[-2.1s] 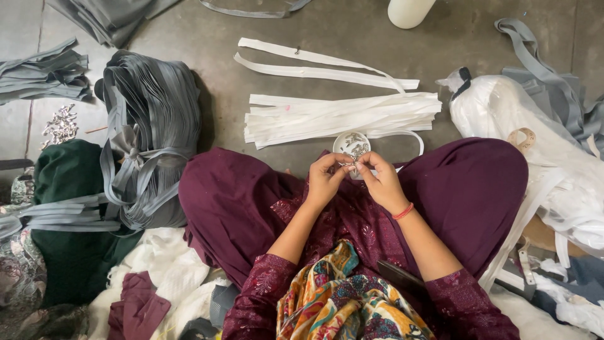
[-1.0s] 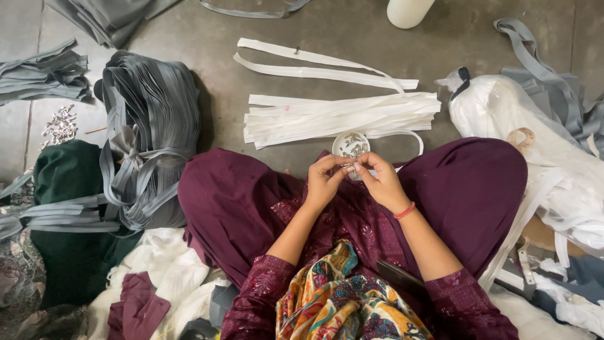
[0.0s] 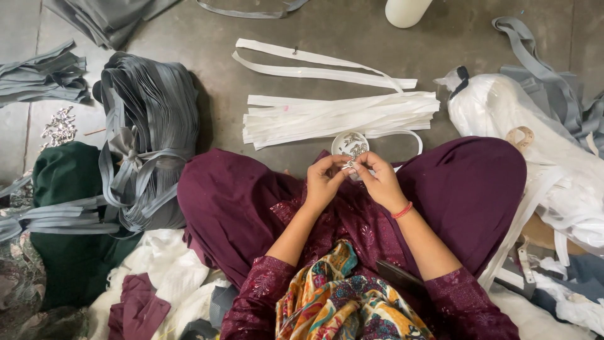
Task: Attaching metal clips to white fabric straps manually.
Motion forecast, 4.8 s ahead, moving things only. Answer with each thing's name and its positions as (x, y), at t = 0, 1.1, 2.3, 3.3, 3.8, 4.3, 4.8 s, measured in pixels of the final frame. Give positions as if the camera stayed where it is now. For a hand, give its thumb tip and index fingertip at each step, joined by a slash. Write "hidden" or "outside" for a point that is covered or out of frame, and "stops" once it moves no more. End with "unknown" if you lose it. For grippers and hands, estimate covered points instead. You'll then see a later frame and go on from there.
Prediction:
white zipper strap: (398, 167) (402, 178) stops
left hand: (351, 169)/(348, 161) (345, 170)/(347, 164) (344, 172)/(347, 173) (348, 177)/(349, 170) (347, 177)/(348, 174) (345, 177)/(344, 178) (346, 176)/(348, 171)
right hand: (355, 165)/(354, 166) (357, 170)/(358, 169) (355, 174)/(350, 183) stops

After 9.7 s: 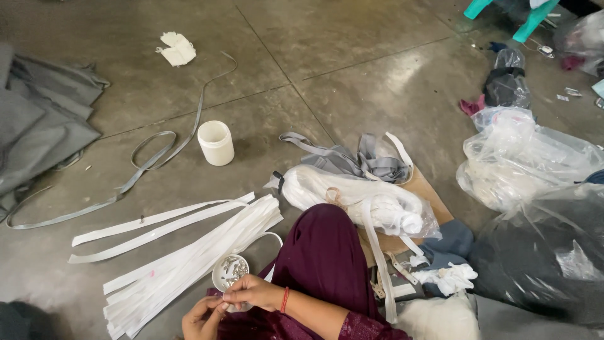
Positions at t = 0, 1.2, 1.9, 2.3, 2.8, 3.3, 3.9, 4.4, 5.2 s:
left hand: (225, 304)/(223, 300) (215, 299)/(214, 306) (215, 301)/(213, 301) (215, 300)/(213, 300) (220, 300)/(223, 300) (222, 299)/(229, 298) (210, 299)/(220, 299) (163, 309)/(169, 303) (207, 298)/(209, 295)
right hand: (226, 298)/(224, 305) (223, 309)/(224, 306) (224, 311)/(228, 308) (225, 310)/(227, 308) stops

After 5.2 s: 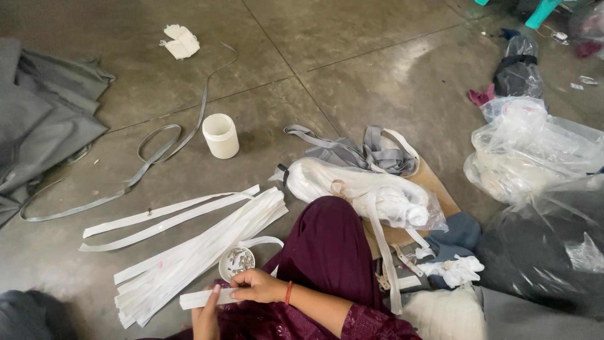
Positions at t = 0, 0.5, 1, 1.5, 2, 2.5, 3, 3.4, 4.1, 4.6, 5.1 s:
white zipper strap: (272, 275) (273, 273) (260, 280) (242, 258) (187, 202) (190, 214) stops
white zipper strap: hidden hidden hidden hidden hidden hidden hidden (219, 268) (235, 259) (245, 252) (255, 296)
small metal slider clip: hidden (232, 291) (216, 286) (198, 279) (120, 224) (135, 219) (135, 219) hidden hidden hidden hidden
left hand: (215, 289)/(217, 286) (223, 285)/(228, 285) (205, 283)/(206, 282) (146, 296)/(156, 296) (77, 259)/(68, 259) (167, 303)/(165, 294) (199, 288)/(204, 281) (181, 292)/(186, 279) (148, 304)/(153, 295) (207, 282)/(216, 278) (197, 283)/(201, 279)
right hand: (233, 297)/(236, 298) (234, 292)/(239, 295) (230, 292)/(236, 294) (265, 249)/(259, 244) (237, 194)/(232, 177) (228, 243)/(220, 239) (217, 239)/(209, 234) (221, 275)/(214, 272) (272, 237)/(271, 240) (241, 271)/(238, 267) (248, 297)/(252, 294)

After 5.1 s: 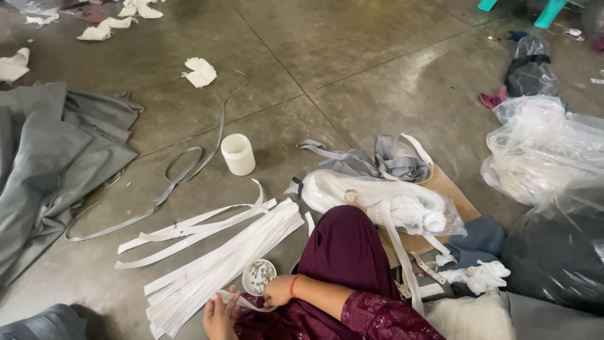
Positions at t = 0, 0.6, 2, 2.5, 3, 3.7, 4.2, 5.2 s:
white zipper strap: (274, 306) (273, 302) (274, 294) (275, 300) (277, 302) (274, 302) (272, 302) (280, 282)
left hand: (217, 294)/(221, 290) (247, 292)/(247, 287) (241, 293)/(244, 288) (233, 294)/(234, 290) (247, 293)/(247, 299) (258, 297)/(256, 290) (258, 300)/(258, 296) (251, 294)/(247, 292)
right hand: (267, 307)/(271, 305) (250, 286)/(248, 284) (247, 287)/(247, 290) (265, 281)/(264, 275) (263, 283)/(264, 282) (260, 288)/(255, 286) (256, 290)/(253, 287) (259, 294)/(255, 291)

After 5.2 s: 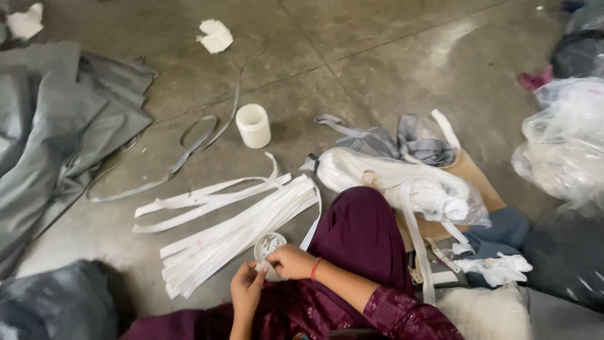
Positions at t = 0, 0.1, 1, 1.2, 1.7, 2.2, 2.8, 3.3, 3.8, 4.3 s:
white zipper strap: (294, 259) (295, 251) (287, 246) (287, 247) (289, 247) (294, 253) (296, 258) (300, 259) (301, 261) (295, 257)
small metal slider clip: (264, 263) (261, 262) (252, 260) (252, 261) (254, 265) (257, 267) (255, 270) stops
left hand: (266, 268)/(262, 266) (260, 266)/(256, 266) (254, 267)/(255, 264) (255, 266)/(255, 265) (257, 268)/(257, 267) (256, 271)/(254, 266) (253, 275)/(254, 266) stops
right hand: (274, 268)/(270, 265) (267, 262)/(264, 259) (258, 258)/(254, 255) (258, 259)/(254, 257) (259, 262)/(253, 262) (259, 266)/(257, 261) (255, 274)/(255, 264) (257, 273)/(257, 271) (258, 272)/(259, 274) (258, 274)/(260, 275)

